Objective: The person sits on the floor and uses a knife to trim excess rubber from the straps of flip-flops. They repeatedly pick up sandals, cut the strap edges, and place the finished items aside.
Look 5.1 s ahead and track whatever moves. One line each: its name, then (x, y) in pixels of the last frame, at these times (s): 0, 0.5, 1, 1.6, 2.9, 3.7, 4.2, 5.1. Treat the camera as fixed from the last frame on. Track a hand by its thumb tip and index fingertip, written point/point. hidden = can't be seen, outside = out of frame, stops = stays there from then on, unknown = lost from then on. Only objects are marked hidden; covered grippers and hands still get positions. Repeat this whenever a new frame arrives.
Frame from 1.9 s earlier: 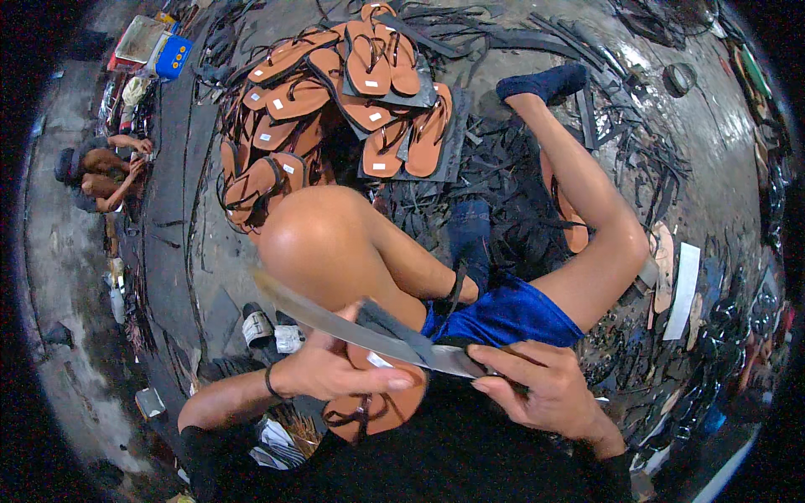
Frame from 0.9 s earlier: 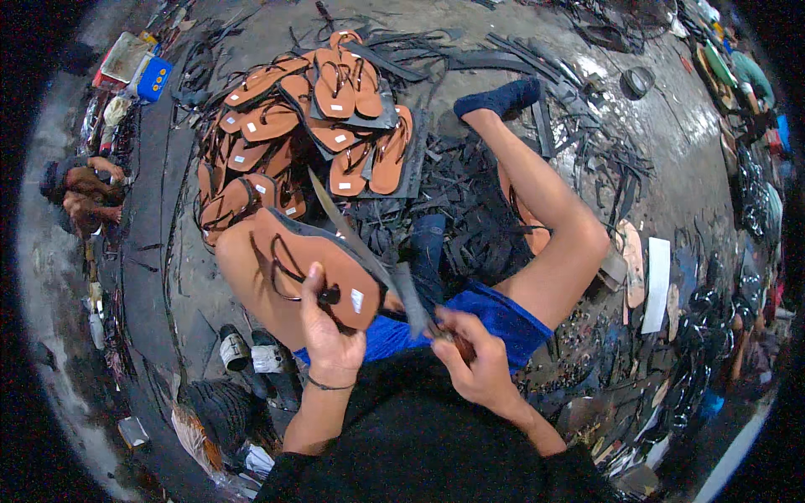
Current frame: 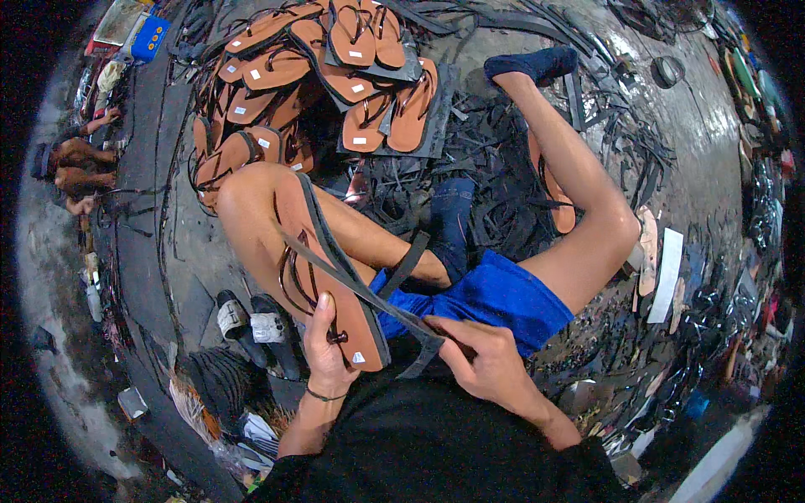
long knife with orange handle: (371, 298) (320, 222) (346, 117) (372, 256) (504, 99) (511, 130) (624, 99) (382, 313)
tan flip-flop with dark straps: (324, 277) (325, 278) (379, 296) (339, 315) hidden (211, 81) stops
tan flip-flop with dark straps: (553, 191) (553, 191) (553, 191) (553, 191) (448, 144) (398, 153) (431, 206) (330, 232)
left hand: (317, 298)/(339, 284) (311, 287)/(343, 284) (390, 341)/(379, 293) (267, 224)/(296, 217) (478, 246)/(454, 179) (420, 194)/(419, 177) (450, 236)/(448, 221) (314, 242)/(352, 254)
right hand: (436, 345)/(434, 320) (374, 254)/(371, 225) (366, 234)/(380, 223) (441, 313)/(445, 282) (473, 147)/(470, 148) (459, 192)/(481, 161) (539, 137)/(509, 153) (461, 368)/(458, 338)

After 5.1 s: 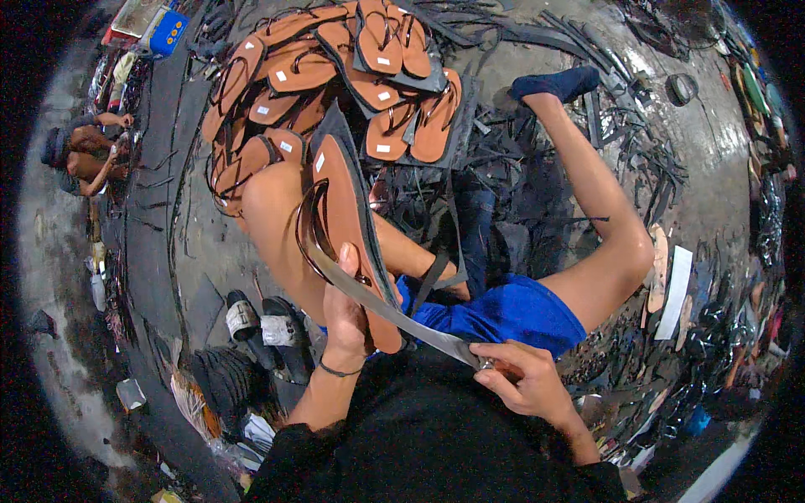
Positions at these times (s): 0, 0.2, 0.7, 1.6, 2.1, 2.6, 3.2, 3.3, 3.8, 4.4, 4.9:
long knife with orange handle: (402, 322) (403, 324) (368, 277) (406, 147) (389, 315) (342, 215) (423, 351) (423, 355) (394, 359) (445, 176) (462, 305)
tan flip-flop with dark straps: (352, 239) (357, 242) (362, 244) (422, 312) (351, 328) (402, 338) (358, 360) (368, 364) (416, 383) (390, 285) (399, 270)
left hand: (340, 249)/(376, 262) (345, 255)/(376, 272) (338, 250)/(368, 255) (396, 315)/(396, 273) (274, 226)/(298, 216) (337, 263)/(324, 223) (352, 335)/(356, 283) (366, 356)/(366, 293) (423, 404)/(430, 348) (411, 459)/(419, 429) (352, 253)/(374, 236)
right hand: (478, 378)/(476, 349) (476, 375)/(476, 347) (442, 333)/(445, 300) (422, 254)/(436, 241) (459, 370)/(463, 342) (447, 291)/(448, 261) (509, 378)/(510, 347) (519, 385)/(520, 354) (510, 401)/(508, 365) (489, 315)/(462, 299) (509, 376)/(518, 353)

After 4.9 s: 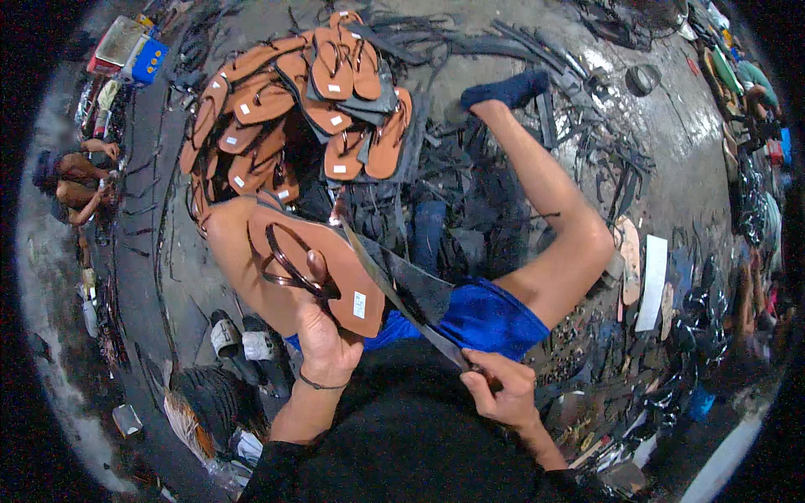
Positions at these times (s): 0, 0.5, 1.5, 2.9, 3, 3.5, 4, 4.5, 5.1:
long knife with orange handle: (409, 308) (332, 292) (310, 167) (314, 347) (309, 348) (280, 342) (341, 243) (400, 293) (585, 223)
tan flip-flop with dark straps: (317, 270) (320, 310) (329, 325) (330, 381) (337, 386) (324, 387) (306, 251) (317, 268) hidden
left hand: (300, 265)/(321, 249) (329, 332)/(335, 312) (343, 367)/(337, 332) (343, 378)/(336, 345) (357, 375)/(348, 359) (379, 397)/(378, 353) (308, 259)/(344, 243) (325, 287)/(329, 266) (392, 172)/(379, 158)
right hand: (461, 374)/(468, 351) (391, 342)/(396, 322) (340, 212)/(344, 205) (433, 386)/(428, 342) (426, 388)/(424, 344) (400, 368)/(364, 316) (415, 324)/(425, 280) (433, 313)/(432, 288) (565, 253)/(561, 258)

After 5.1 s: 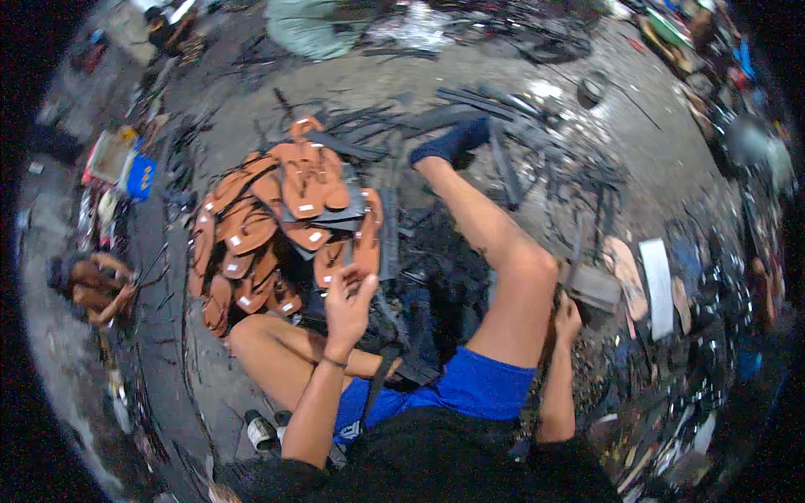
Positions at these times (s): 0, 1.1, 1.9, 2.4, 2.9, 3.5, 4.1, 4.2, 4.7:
long knife with orange handle: (575, 258) (479, 205) (522, 313) (472, 298) (475, 321) (470, 316) (456, 276) (453, 266) (439, 226)
tan flip-flop with dark straps: (331, 179) (443, 289) (428, 265) (431, 252) (433, 261) (432, 266) (429, 266) (429, 263) (382, 328)
tan flip-flop with dark straps: (299, 182) (401, 310) (468, 257) (470, 241) (472, 249) (470, 251) (469, 255) (468, 250) (478, 256)
left hand: (371, 278)/(358, 267) (414, 253)/(462, 222) (435, 307)/(446, 280) (432, 290)/(441, 269) (440, 306)/(451, 279) (441, 311)/(444, 279) (436, 309)/(445, 279) (435, 306)/(445, 275) (382, 395)/(388, 396)
right hand: (562, 294)/(561, 299) (474, 308)/(483, 271) (510, 348)/(519, 327) (483, 380)/(494, 364) (479, 354)/(494, 348) (469, 319)/(472, 307) (441, 290)/(447, 274) (436, 278)/(443, 267) (434, 252)/(419, 270)

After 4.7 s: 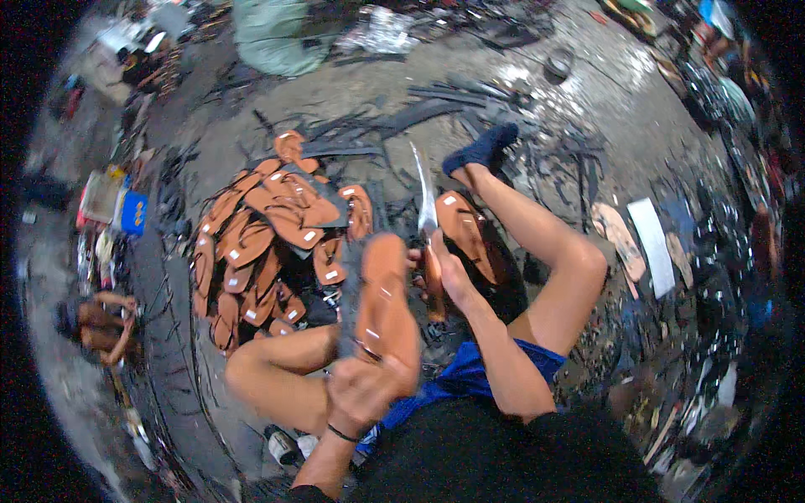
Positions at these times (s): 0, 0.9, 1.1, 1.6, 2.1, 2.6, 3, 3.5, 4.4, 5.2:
long knife with orange handle: (428, 214) (391, 374) (387, 387) (359, 385) (308, 315) (339, 276) (381, 291) (416, 304) (359, 376) (322, 279)
tan flip-flop with dark straps: (384, 314) (335, 421) (337, 424) (342, 417) (293, 374) (328, 315) (348, 348) (336, 341) (339, 373) (349, 392)
left hand: (391, 380)/(398, 379) (297, 375)/(301, 356) (301, 386)/(307, 369) (338, 407)/(334, 371) (270, 331)/(235, 289) (313, 308)/(334, 293) (369, 352)/(370, 337) (335, 339)/(359, 331) (341, 381)/(355, 364) (362, 414)/(367, 405)
right hand: (425, 238)/(413, 259) (459, 399)/(452, 382) (454, 408)/(449, 388) (450, 396)/(436, 368) (388, 351)/(360, 296) (412, 345)/(417, 305) (417, 343)/(419, 342) (463, 369)/(467, 338) (419, 403)/(415, 385) (344, 296)/(352, 312)

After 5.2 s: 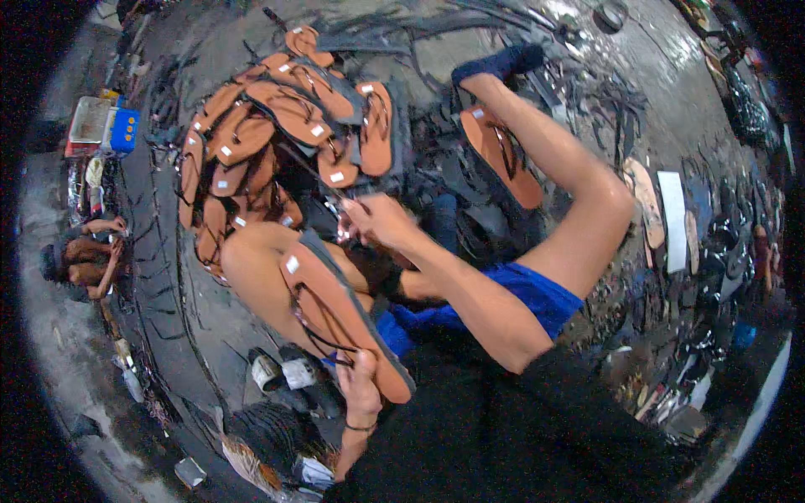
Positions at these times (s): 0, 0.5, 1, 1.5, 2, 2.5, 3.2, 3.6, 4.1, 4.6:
long knife with orange handle: (321, 186) (348, 281) (336, 317) (311, 213) (403, 357) (341, 363) (346, 277) (456, 163) (483, 197) (423, 316)
tan flip-flop with dark straps: (346, 321) (322, 344) (346, 360) (348, 365) (343, 392) (376, 406) (364, 271) (339, 225) (333, 254) (338, 292)
left hand: (360, 349)/(364, 336) (241, 273)/(262, 266) (281, 304)/(281, 293) (304, 328)/(302, 284) (336, 364)/(328, 333) (393, 404)/(376, 365) (365, 309)/(351, 279) (372, 266)/(375, 248) (326, 254)/(342, 236) (338, 303)/(351, 290)
right hand: (346, 206)/(352, 226) (439, 329)/(432, 297) (425, 346)/(419, 313) (374, 249)/(367, 227) (495, 368)/(488, 339) (450, 393)/(442, 351) (419, 315)/(399, 276) (438, 289)/(435, 271) (539, 288)/(541, 264) (494, 362)/(497, 337)

